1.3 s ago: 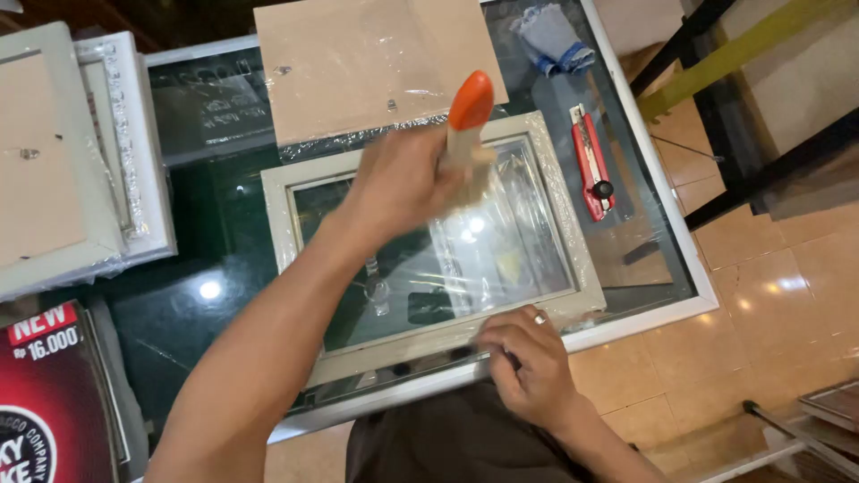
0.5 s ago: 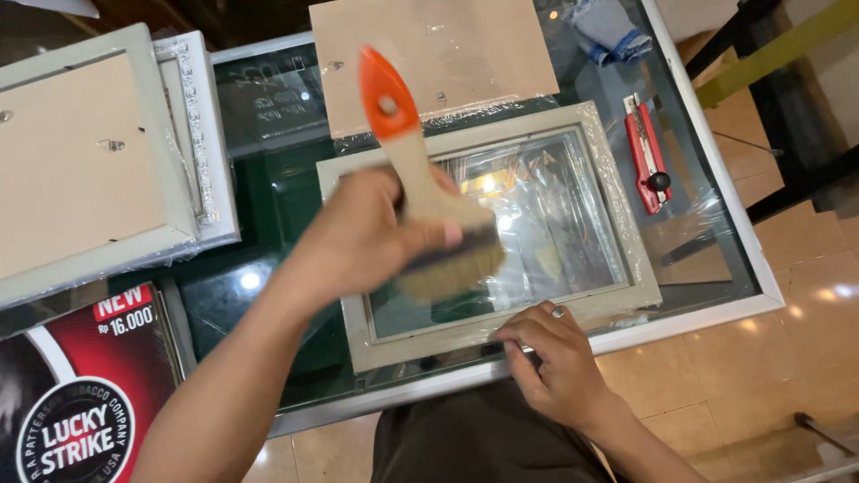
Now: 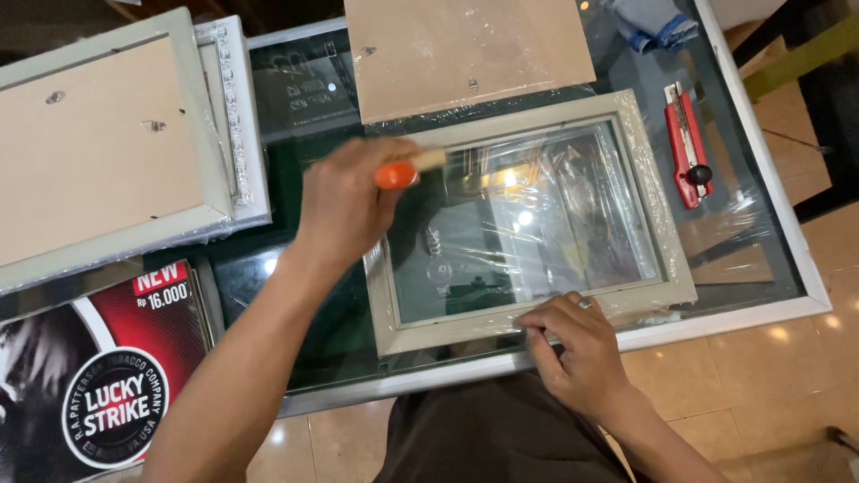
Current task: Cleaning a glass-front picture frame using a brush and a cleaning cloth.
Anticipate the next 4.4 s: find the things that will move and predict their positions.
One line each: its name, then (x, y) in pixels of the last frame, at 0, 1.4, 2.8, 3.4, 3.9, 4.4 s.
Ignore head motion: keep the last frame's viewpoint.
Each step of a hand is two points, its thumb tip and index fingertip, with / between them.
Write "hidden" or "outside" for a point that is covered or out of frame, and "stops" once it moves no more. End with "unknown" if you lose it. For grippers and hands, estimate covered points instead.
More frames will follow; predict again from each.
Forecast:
paintbrush with orange-tipped handle: (419, 165) (630, 114) (596, 237) (383, 305) (600, 169) (637, 157)
left hand: (391, 176)/(413, 150) (359, 171)/(350, 152) stops
right hand: (532, 334)/(520, 327) (605, 135)/(604, 82) (557, 247)/(557, 195) (357, 311)/(346, 262) (589, 198)/(594, 152) (611, 175)/(606, 128)

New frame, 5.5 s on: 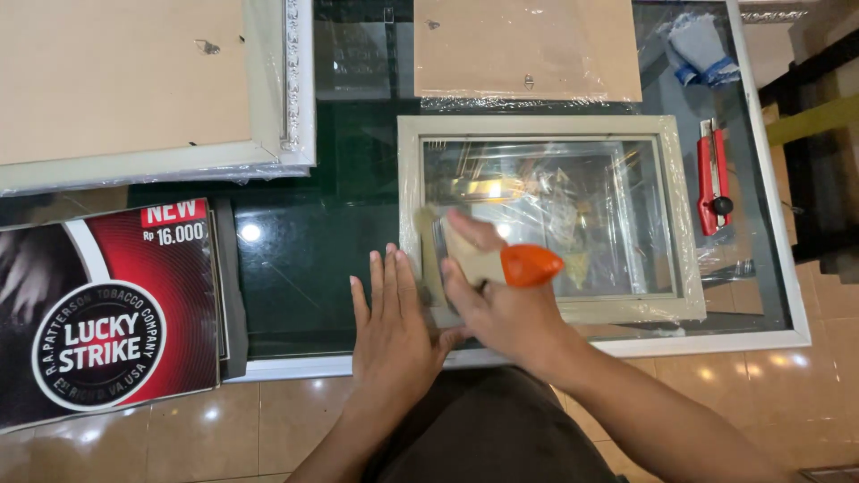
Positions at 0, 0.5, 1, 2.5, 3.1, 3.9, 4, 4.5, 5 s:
paintbrush with orange-tipped handle: (472, 260) (460, 173) (765, 132) (811, 238) (577, 235) (586, 180) (693, 187) (479, 146) (759, 121)
right hand: (447, 271)/(455, 213) (459, 193)/(437, 162) (746, 152)/(756, 107) (789, 246)/(786, 234) (553, 240)/(557, 201) (567, 189)/(570, 149) (667, 193)/(670, 159) (461, 154)/(462, 114) (727, 128)/(749, 88)

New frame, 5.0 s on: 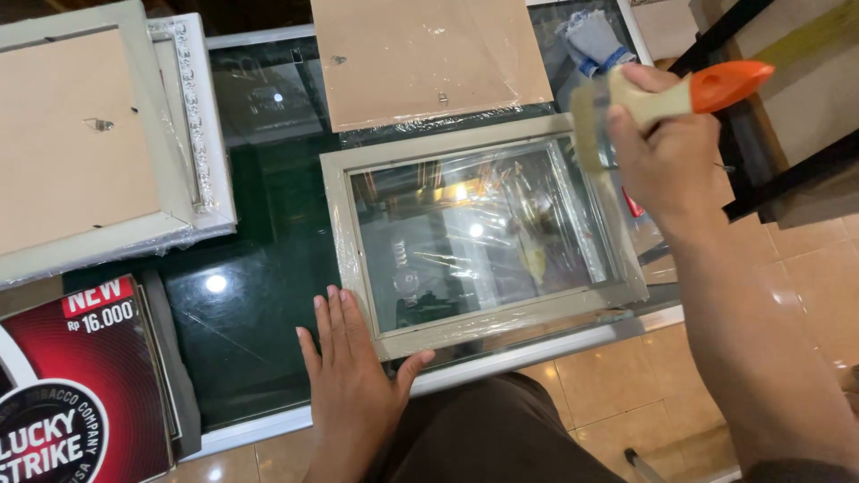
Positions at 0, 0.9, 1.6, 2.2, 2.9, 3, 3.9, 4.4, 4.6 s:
paintbrush with orange-tipped handle: (647, 105) (391, 136) (702, 216) (455, 201) (369, 185) (504, 158) (682, 210) (683, 202) (683, 202)
left hand: (432, 353)/(345, 297) (436, 351)/(347, 296) (437, 353)/(349, 299) (435, 352)/(346, 298) (435, 352)/(347, 299) (436, 354)/(346, 299) (427, 364)/(347, 305) (416, 229)/(359, 174) (397, 217)/(354, 171)
right hand: (622, 115)/(631, 76) (375, 145)/(379, 105) (667, 216)/(682, 178) (432, 211)/(425, 175) (352, 200)/(341, 158) (487, 177)/(472, 140) (680, 181)/(707, 171) (555, 194)/(581, 138) (550, 190)/(576, 137)

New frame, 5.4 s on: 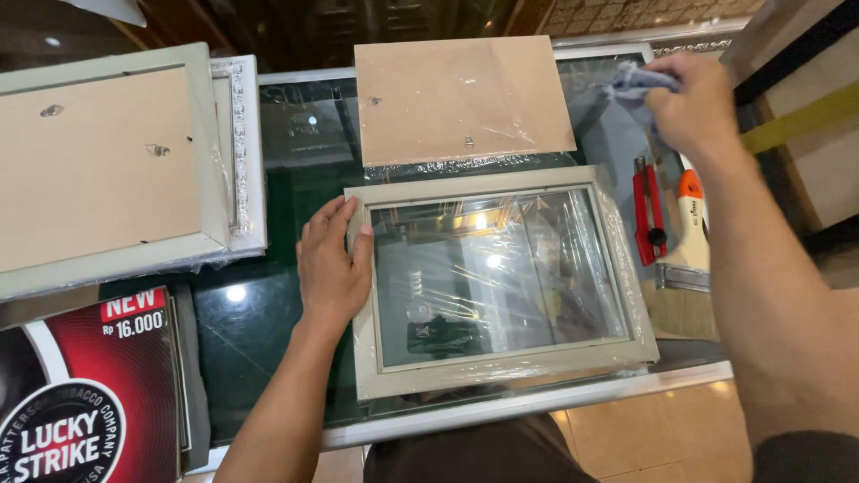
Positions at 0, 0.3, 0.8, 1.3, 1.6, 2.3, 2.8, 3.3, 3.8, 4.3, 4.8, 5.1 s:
blue-grey cleaning cloth: (640, 89) (648, 208) (442, 295) (402, 244) (534, 255) (486, 257) (541, 220) (524, 214) (587, 296) (404, 329) (602, 276) (398, 288)
right hand: (659, 97)/(642, 72) (660, 213)/(640, 189) (454, 319)/(431, 297) (405, 268)/(390, 254) (552, 276)/(529, 255) (449, 325)/(472, 247) (491, 263)/(530, 214) (503, 244)/(517, 201) (623, 323)/(576, 288) (427, 342)/(409, 352) (628, 293)/(607, 295) (406, 324)/(393, 313)

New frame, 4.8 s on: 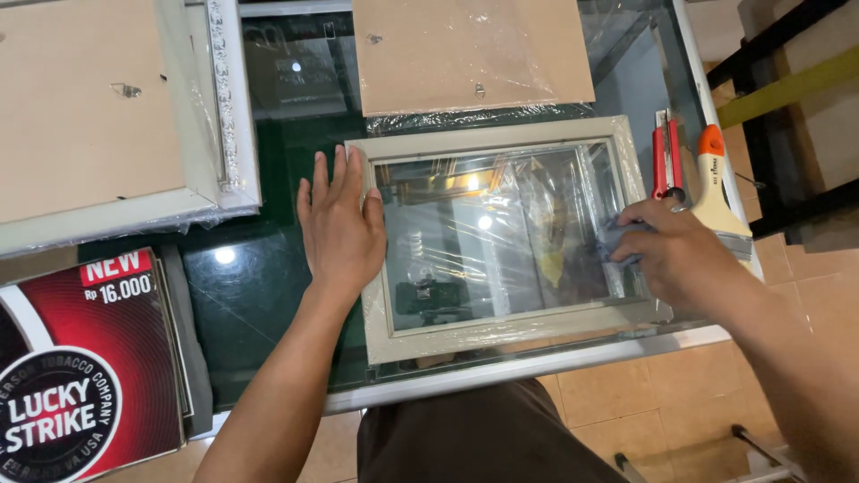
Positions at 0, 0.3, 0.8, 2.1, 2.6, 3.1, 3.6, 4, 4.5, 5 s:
blue-grey cleaning cloth: (620, 241) (411, 250) (572, 214) (383, 195) (391, 204) (589, 154) (619, 282) (397, 294) (588, 260) (509, 220)
right hand: (646, 259)/(624, 261) (419, 288)/(406, 277) (585, 245)/(578, 225) (404, 205)/(393, 187) (407, 219)/(400, 201) (597, 167)/(592, 148) (645, 304)/(619, 278) (422, 334)/(393, 305) (593, 278)/(592, 250) (517, 243)/(505, 214)

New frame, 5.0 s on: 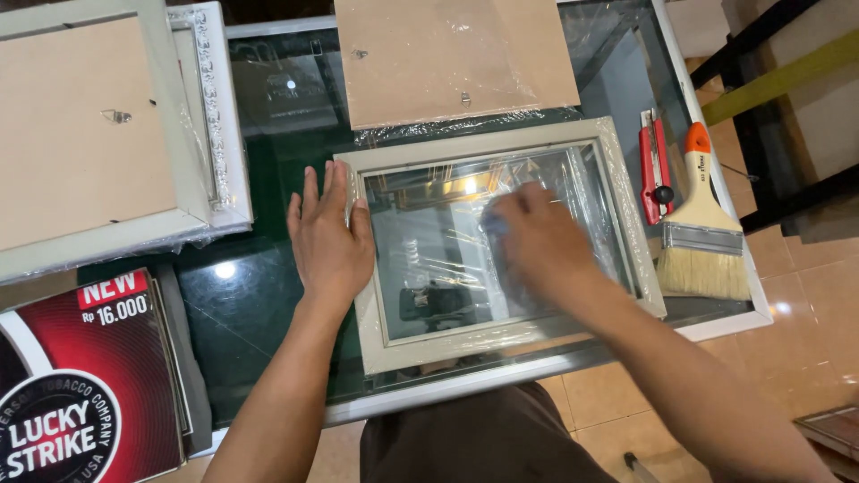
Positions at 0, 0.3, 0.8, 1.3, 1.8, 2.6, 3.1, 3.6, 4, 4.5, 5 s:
blue-grey cleaning cloth: (498, 223) (508, 211) (561, 178) (368, 189) (444, 328) (368, 168) (408, 180) (474, 168) (528, 159) (573, 153) (597, 167)
left hand: (359, 201)/(339, 162) (357, 200)/(335, 162) (361, 201)/(340, 161) (351, 206)/(338, 164) (346, 194)/(331, 159) (363, 194)/(347, 153) (422, 201)/(396, 166) (489, 196)/(470, 180) (538, 185)/(523, 167) (580, 180)/(569, 155) (586, 190)/(588, 165)
right hand: (508, 246)/(494, 218) (497, 225)/(517, 202) (572, 205)/(568, 174) (383, 194)/(371, 184) (452, 329)/(426, 305) (615, 149)/(628, 132) (615, 154)/(613, 134) (619, 160)/(610, 132) (625, 161)/(610, 131) (614, 162)/(607, 132) (607, 162)/(607, 137)

